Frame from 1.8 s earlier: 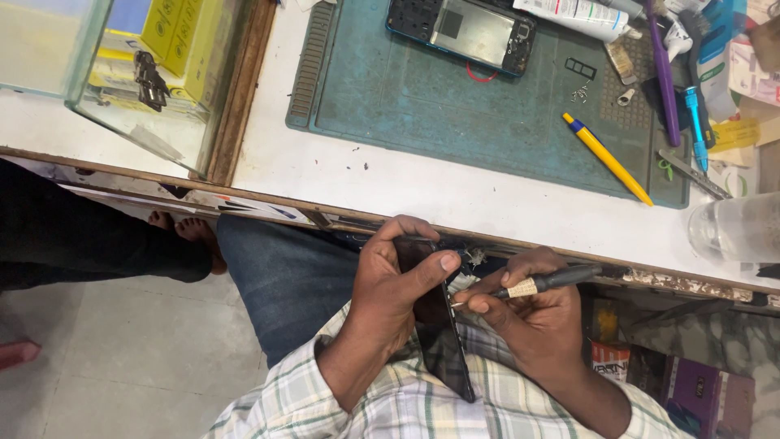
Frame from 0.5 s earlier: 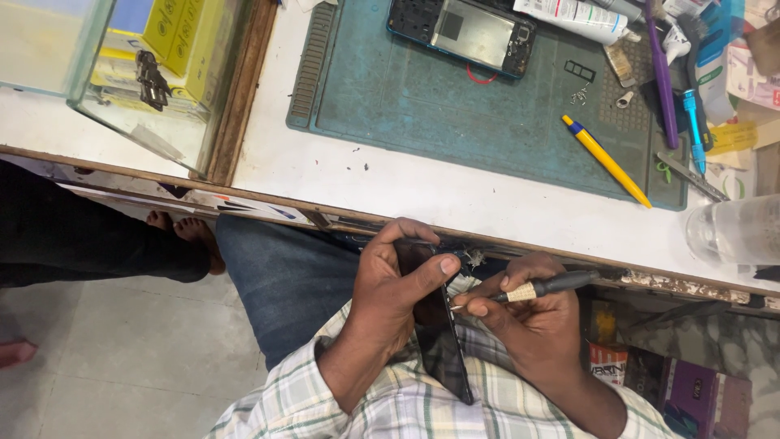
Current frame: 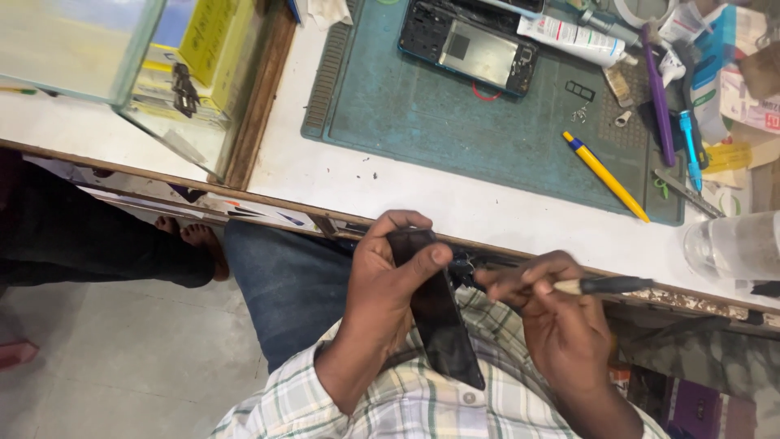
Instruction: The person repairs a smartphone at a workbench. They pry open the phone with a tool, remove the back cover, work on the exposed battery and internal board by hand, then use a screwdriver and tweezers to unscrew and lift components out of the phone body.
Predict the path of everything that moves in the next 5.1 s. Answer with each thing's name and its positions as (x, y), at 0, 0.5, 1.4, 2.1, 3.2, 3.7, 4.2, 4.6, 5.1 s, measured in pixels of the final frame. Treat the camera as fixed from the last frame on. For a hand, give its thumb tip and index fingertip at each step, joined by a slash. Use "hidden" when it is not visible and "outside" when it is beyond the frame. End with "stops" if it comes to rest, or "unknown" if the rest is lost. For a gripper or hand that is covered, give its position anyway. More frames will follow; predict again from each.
smartphone with exposed yellow battery: (439, 312) (476, 263) (463, 198) (460, 164) (458, 151) (459, 175) (482, 126) (469, 139) (466, 139)
black-handled pry tool with tape band: (578, 285) (583, 311) (647, 225) (617, 113) hidden hidden hidden (611, 113) (611, 113)
left hand: (443, 248)/(429, 223) (466, 204)/(463, 161) (441, 144)/(464, 128) (462, 154)/(456, 98) (462, 109)/(440, 84) (454, 110)/(445, 107) (470, 116)/(437, 63) (460, 126)/(461, 78) (434, 102)/(457, 78)
right hand: (544, 286)/(530, 283) (511, 286)/(495, 288) (554, 220)/(556, 202) (559, 174)/(567, 150) unknown

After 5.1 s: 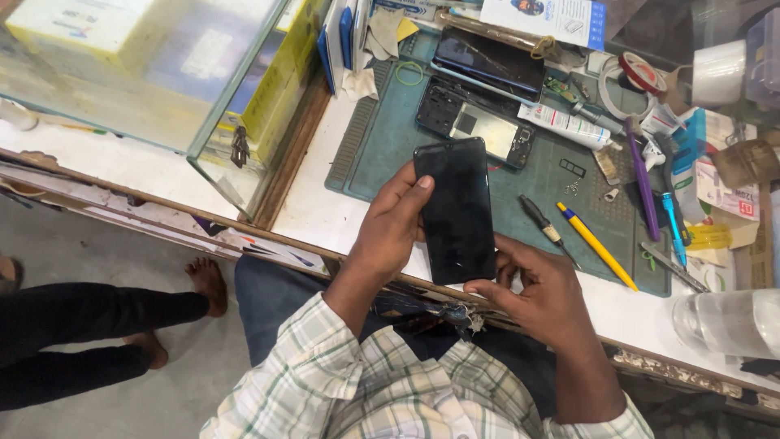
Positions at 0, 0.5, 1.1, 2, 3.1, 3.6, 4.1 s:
smartphone with exposed yellow battery: (456, 212) (456, 208) (515, 197) (494, 232) (496, 236) stops
left hand: (429, 181)/(449, 162) (434, 196)/(444, 161) (447, 203)/(448, 150) (461, 210)/(461, 202) (460, 210)/(464, 206) (457, 203)/(468, 209) (456, 206)/(469, 209)
right hand: (471, 291)/(483, 234) (466, 283)/(488, 213) (547, 247)/(530, 223) (545, 247)/(529, 246) (548, 238)/(532, 243) (559, 236)/(537, 238) (562, 236)/(540, 233)

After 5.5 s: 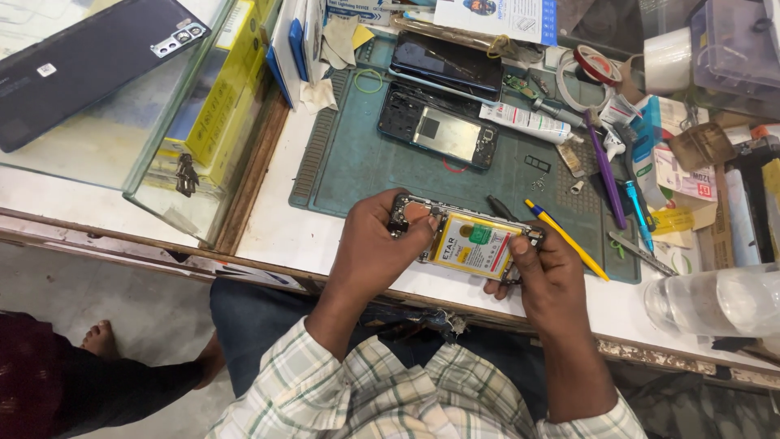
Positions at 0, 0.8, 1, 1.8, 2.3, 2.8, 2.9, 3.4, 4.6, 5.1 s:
smartphone with exposed yellow battery: (467, 240) (464, 238) (463, 241) (457, 246) (463, 245) (467, 232) (467, 232) (464, 232) (488, 212) (478, 217)
left hand: (433, 220)/(431, 223) (429, 228)/(427, 218) (434, 227)/(427, 222) (433, 219)/(423, 227) (436, 220)/(433, 217) (424, 212)/(431, 187) (424, 212)/(432, 186) (427, 215)/(428, 181) (413, 188)/(391, 149) (434, 216)/(433, 178)
right hand: (518, 239)/(504, 242) (514, 241)/(503, 241) (514, 240)/(501, 242) (509, 244)/(499, 246) (520, 240)/(506, 237) (524, 253)/(516, 220) (516, 255)/(516, 217) (515, 248)/(509, 220) (538, 233)/(530, 215) (523, 237)/(522, 211)

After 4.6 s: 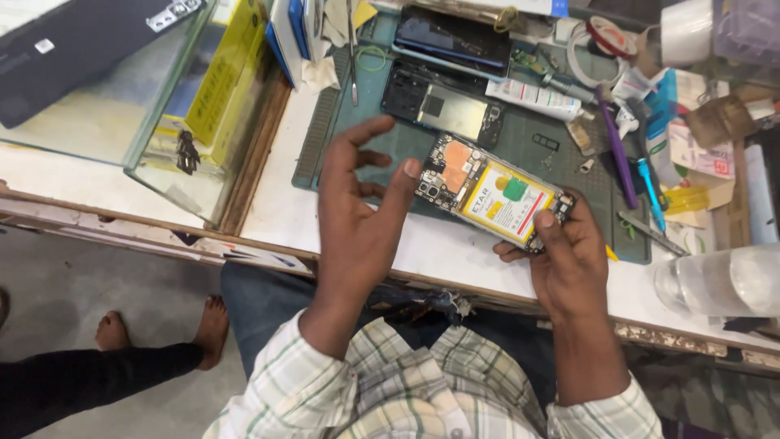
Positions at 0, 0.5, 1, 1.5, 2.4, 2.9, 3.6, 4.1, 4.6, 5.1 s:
smartphone with exposed yellow battery: (495, 193) (484, 198) (484, 196) (475, 197) (464, 209) (460, 210) (456, 210) stops
left hand: (415, 167)/(392, 127) (439, 197)/(438, 158) (444, 203)/(440, 154) (442, 196)/(435, 162) (448, 182)/(435, 180) (445, 182)/(433, 178) (444, 180)/(431, 179) (441, 179)/(429, 175) (441, 180)/(429, 175) (437, 177)/(426, 168)
right hand: (546, 214)/(537, 195) (531, 218)/(530, 192) (529, 215)/(528, 189) (515, 223)/(518, 195) (501, 237)/(501, 210) (499, 240)/(498, 210) (499, 241)/(498, 209) (519, 235)/(499, 208) (522, 234)/(500, 208) (505, 253)/(495, 206)

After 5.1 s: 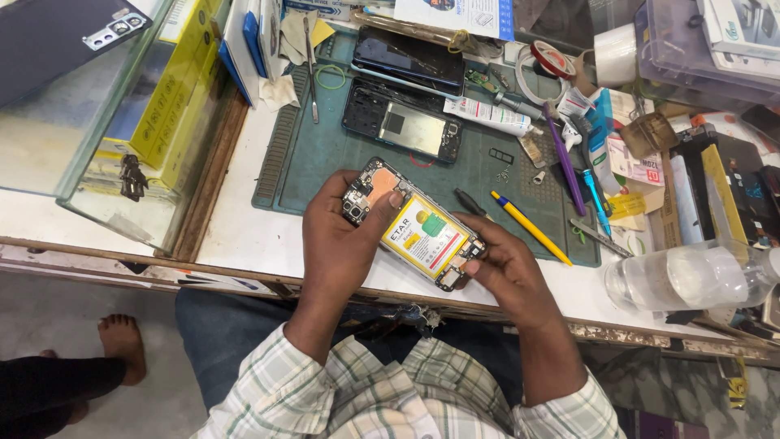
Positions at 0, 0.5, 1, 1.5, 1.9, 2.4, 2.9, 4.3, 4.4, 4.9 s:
smartphone with exposed yellow battery: (414, 224) (413, 224) (416, 224) (412, 225) (413, 227) (412, 229) (430, 247) (416, 233) stops
left hand: (398, 194)/(387, 185) (399, 194)/(385, 184) (401, 196)/(388, 188) (399, 195)/(384, 178) (398, 195)/(384, 178) (391, 192)/(364, 149) (403, 186)/(398, 187) (383, 196)/(371, 161) stops
right hand: (466, 265)/(455, 220) (459, 262)/(453, 219) (458, 258)/(453, 219) (478, 249)/(453, 218) (480, 248)/(453, 219) (466, 295)/(462, 231) (470, 296)/(472, 271) (470, 276)/(468, 224) (471, 275)/(468, 223) (494, 258)/(471, 214)

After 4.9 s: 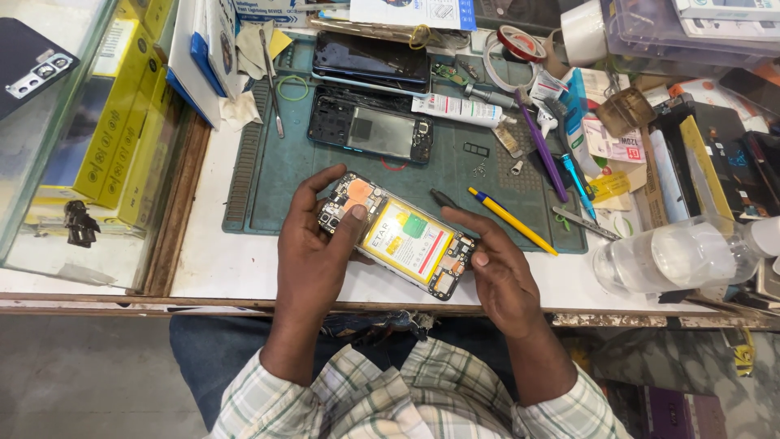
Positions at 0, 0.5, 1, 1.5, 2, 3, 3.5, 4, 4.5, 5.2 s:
smartphone with exposed yellow battery: (397, 237) (396, 234) (402, 229) (378, 228) (388, 264) (387, 288) (389, 284) (390, 282) (391, 275) (365, 240)
left hand: (361, 208)/(342, 169) (349, 215)/(338, 166) (403, 259)/(386, 187) (378, 238)/(368, 177) (382, 264)/(403, 197) (412, 275)/(420, 263) (411, 271)/(421, 262) (410, 266)/(425, 256) (398, 264)/(419, 218) (355, 227)/(358, 161)
right hand: (477, 254)/(451, 211) (462, 253)/(450, 208) (452, 253)/(445, 208) (450, 252)/(440, 218) (421, 248)/(423, 230) (418, 268)/(415, 252) (420, 264)/(412, 246) (421, 264)/(417, 241) (407, 264)/(414, 237) (424, 300)/(427, 250)

